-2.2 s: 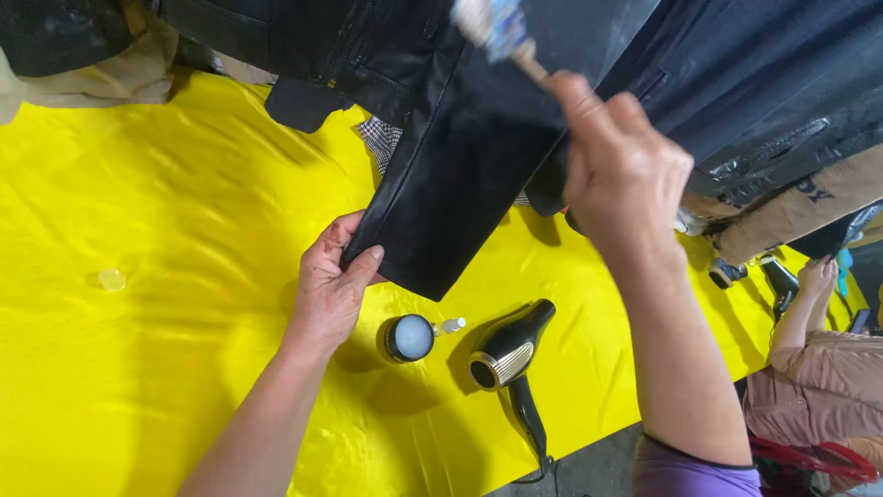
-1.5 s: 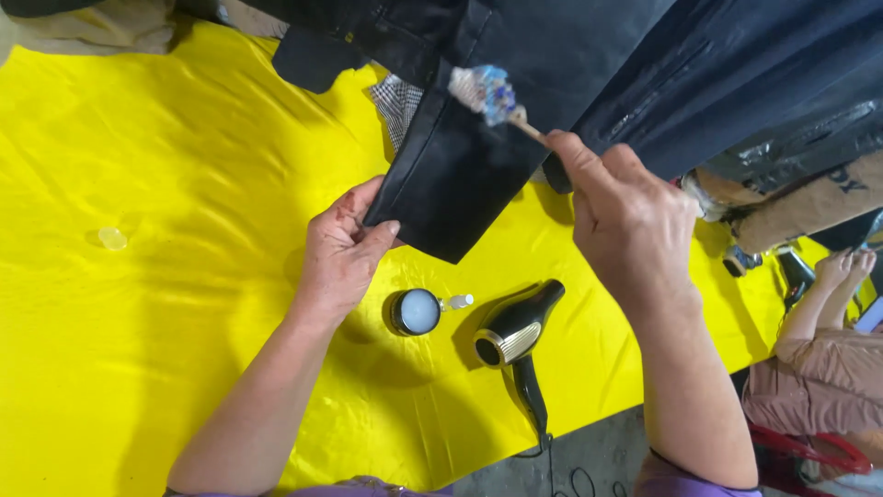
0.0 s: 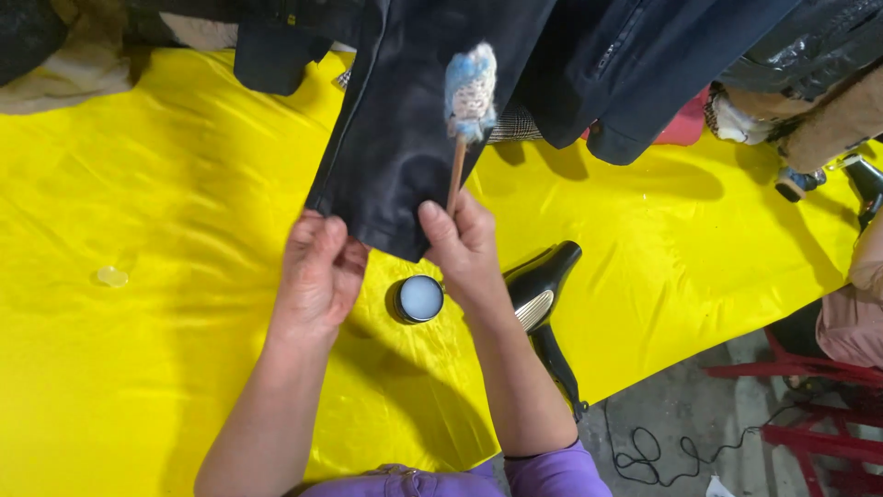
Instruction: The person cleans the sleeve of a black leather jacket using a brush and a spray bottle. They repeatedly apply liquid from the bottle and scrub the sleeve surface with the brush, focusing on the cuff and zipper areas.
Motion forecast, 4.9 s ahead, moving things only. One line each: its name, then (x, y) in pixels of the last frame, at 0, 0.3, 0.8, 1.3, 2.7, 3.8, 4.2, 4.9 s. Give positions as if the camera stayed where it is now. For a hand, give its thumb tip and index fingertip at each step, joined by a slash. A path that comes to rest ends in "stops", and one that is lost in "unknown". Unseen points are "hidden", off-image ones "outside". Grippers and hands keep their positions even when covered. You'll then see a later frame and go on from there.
black leather jacket sleeve: (407, 117) (395, 91) (389, 88) (395, 70) (466, 79) (435, 85) (419, 106) (412, 124)
wooden-handled brush with blue and white cloth head: (461, 141) (438, 199) (480, 149) outside outside (447, 231) (481, 215) (474, 236)
left hand: (334, 229)/(329, 207) (354, 200)/(350, 169) (344, 200)/(342, 169) (341, 208)/(341, 172) (423, 233)/(418, 216) (393, 226)/(386, 189) (391, 223)/(383, 183) (380, 229)/(376, 188)
right hand: (436, 206)/(422, 188) (481, 236)/(465, 196) (539, 198)/(505, 168) outside outside (509, 252)/(479, 234) (524, 256)/(497, 228) (517, 271)/(488, 246)

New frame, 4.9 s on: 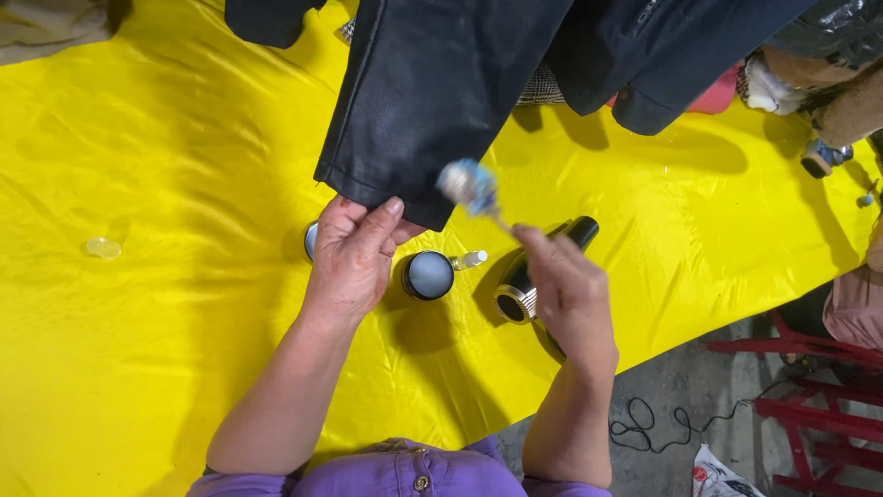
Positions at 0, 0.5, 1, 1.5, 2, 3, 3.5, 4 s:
black leather jacket sleeve: (430, 86) (447, 82) (446, 76) (464, 52) (469, 38) (438, 50) (453, 66) (517, 69)
wooden-handled brush with blue and white cloth head: (494, 214) (494, 204) (527, 147) (445, 165) (409, 190) (462, 211) (604, 126) (591, 97)
left hand: (393, 205)/(388, 158) (410, 221)/(409, 179) (411, 219)/(411, 180) (413, 218)/(414, 201) (419, 209)/(413, 213) (407, 198)/(394, 148) (406, 208)/(395, 166) (417, 203)/(369, 132)
right hand: (539, 253)/(510, 227) (552, 248)/(515, 219) (567, 202)/(540, 166) (522, 198)/(479, 171) (514, 207)/(462, 189) (538, 239)/(486, 221) (634, 187)/(619, 152) (542, 170)/(530, 146)

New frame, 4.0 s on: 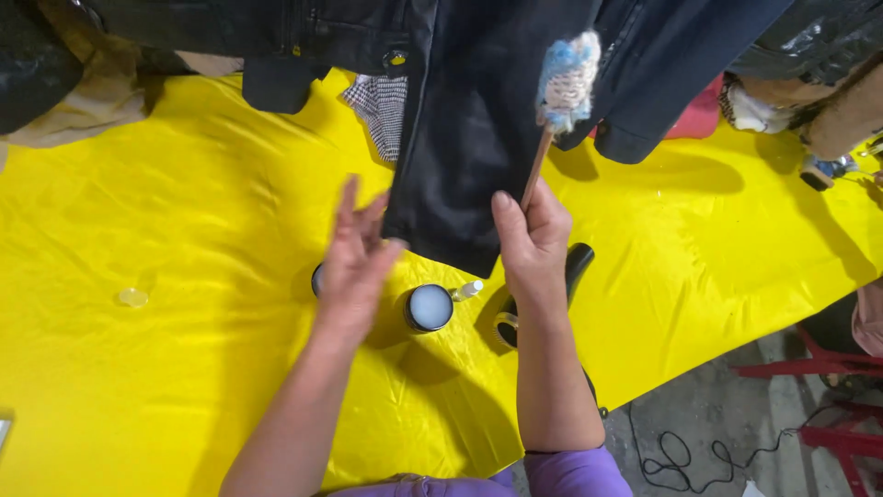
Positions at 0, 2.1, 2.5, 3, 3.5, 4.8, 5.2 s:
black leather jacket sleeve: (480, 117) (398, 193) (416, 154) (440, 129) (450, 125) (429, 152) (412, 139)
wooden-handled brush with blue and white cloth head: (548, 135) (474, 300) (496, 187) (435, 203) (459, 58) (475, 224) (501, 184)
left hand: (401, 237)/(358, 179) (375, 195)/(354, 170) (381, 210)/(378, 160) (393, 221)/(390, 163) (399, 221)/(399, 169) (374, 213)/(378, 154) (359, 212)/(364, 158)
right hand: (512, 201)/(500, 180) (504, 345)/(493, 325) (533, 239)/(520, 218) (508, 219)/(490, 202) (545, 91)/(507, 78) (533, 248)/(518, 231) (540, 221)/(527, 205)

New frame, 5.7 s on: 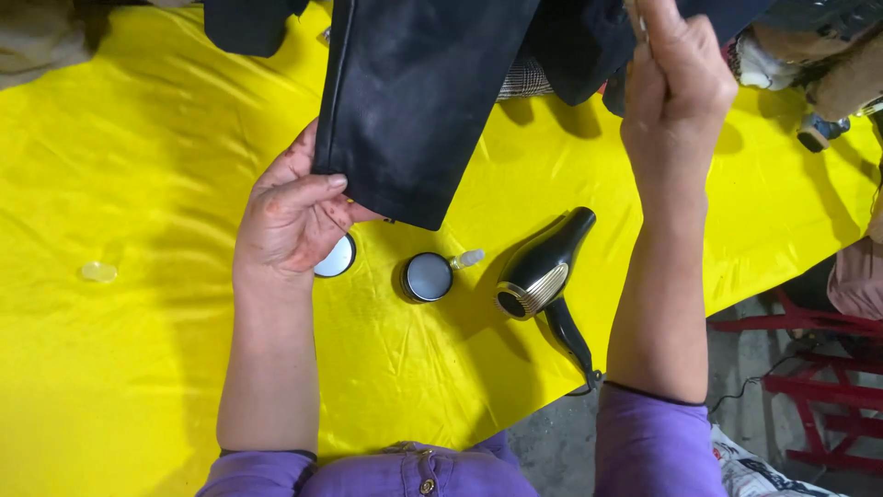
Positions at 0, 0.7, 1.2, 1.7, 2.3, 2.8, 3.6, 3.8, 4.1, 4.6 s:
black leather jacket sleeve: (421, 83) (437, 37) (378, 147) (372, 168) (422, 73) (436, 31) (422, 27) (409, 55) outside (437, 21)
wooden-handled brush with blue and white cloth head: (635, 17) (396, 84) (482, 193) (419, 320) stops
small clear spray bottle with white nozzle: (466, 260) (466, 260) (466, 260) (466, 260) (498, 228) outside outside outside (387, 83) (510, 96)
left hand: (344, 184)/(345, 115) (356, 171)/(348, 111) (354, 169)/(337, 121) (326, 167)/(288, 120) (370, 191)/(353, 140) (366, 185)/(358, 128) (364, 173)/(363, 122) (364, 170)/(362, 120) (352, 167)/(355, 116) (340, 159)/(337, 108)
right hand: (647, 46)/(633, 14) (507, 98)/(470, 75) (535, 244)/(515, 223) (458, 319)/(467, 293) (493, 234)/(512, 199) outside outside (407, 7)/outside (419, 99)/(368, 54) (510, 116)/(488, 64)

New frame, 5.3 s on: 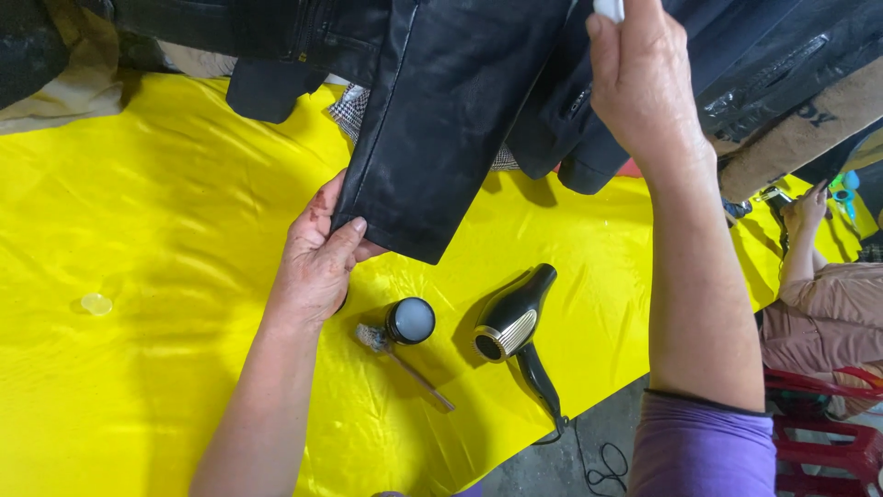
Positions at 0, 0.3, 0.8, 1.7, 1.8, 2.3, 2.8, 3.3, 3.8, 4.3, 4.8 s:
black leather jacket sleeve: (448, 110) (451, 110) (453, 118) (456, 105) (457, 108) (428, 136) (425, 148) (424, 140) (427, 126) (430, 123) (442, 117)
small clear spray bottle with white nozzle: (608, 14) hidden hidden (375, 177) hidden hidden hidden (542, 121) hidden hidden hidden
left hand: (363, 212)/(357, 172) (365, 223)/(361, 175) (372, 228)/(371, 176) (367, 217)/(366, 175) (368, 220)/(366, 174) (368, 220)/(358, 169) (359, 217)/(346, 167) (352, 210)/(343, 163) (352, 211)/(344, 164) (359, 217)/(348, 167) (367, 228)/(359, 176)
right hand: (590, 21)/outside (594, 12)/outside outside (400, 186)/(356, 159) (396, 195)/(351, 172) (447, 241)/(408, 233) (492, 250)/(471, 228) (537, 128)/(527, 95) unknown

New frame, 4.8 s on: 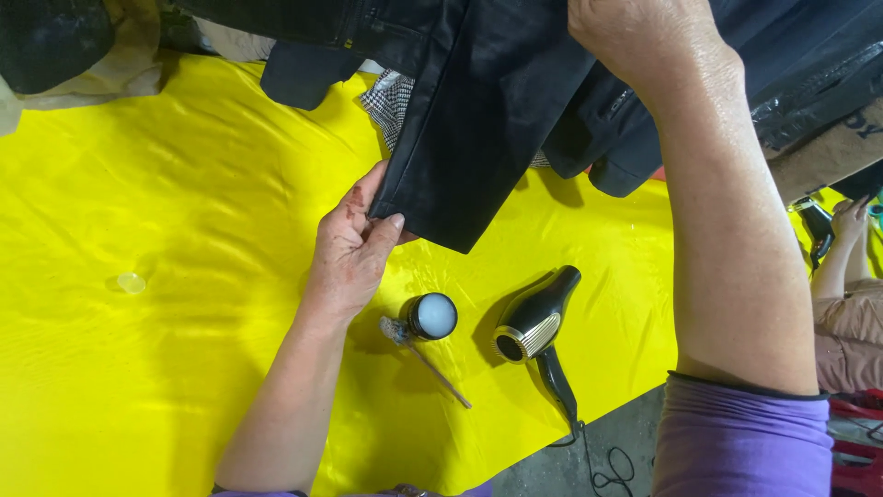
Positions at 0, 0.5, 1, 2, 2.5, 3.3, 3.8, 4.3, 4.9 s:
black leather jacket sleeve: (483, 110) (468, 126) (490, 84) (459, 129) (455, 124) (465, 100) (431, 139) (435, 199) (404, 209)
small clear spray bottle with white nozzle: hidden (482, 17) (407, 151) (511, 139) (555, 134) outside (606, 180) (477, 280) (473, 279)
left hand: (399, 221)/(393, 167) (401, 211)/(395, 167) (397, 210)/(387, 163) (370, 202)/(360, 152) (369, 202)/(353, 152) (366, 196)/(357, 154) (365, 202)/(346, 157) (401, 218)/(388, 185) (373, 201)/(337, 172)
right hand: (572, 0)/outside (487, 37)/(482, 11) (427, 156)/(388, 128) (497, 250)/(467, 234) (545, 142)/(541, 112) outside (591, 183)/(620, 140) (472, 277)/(479, 271) (476, 369)/(474, 352)

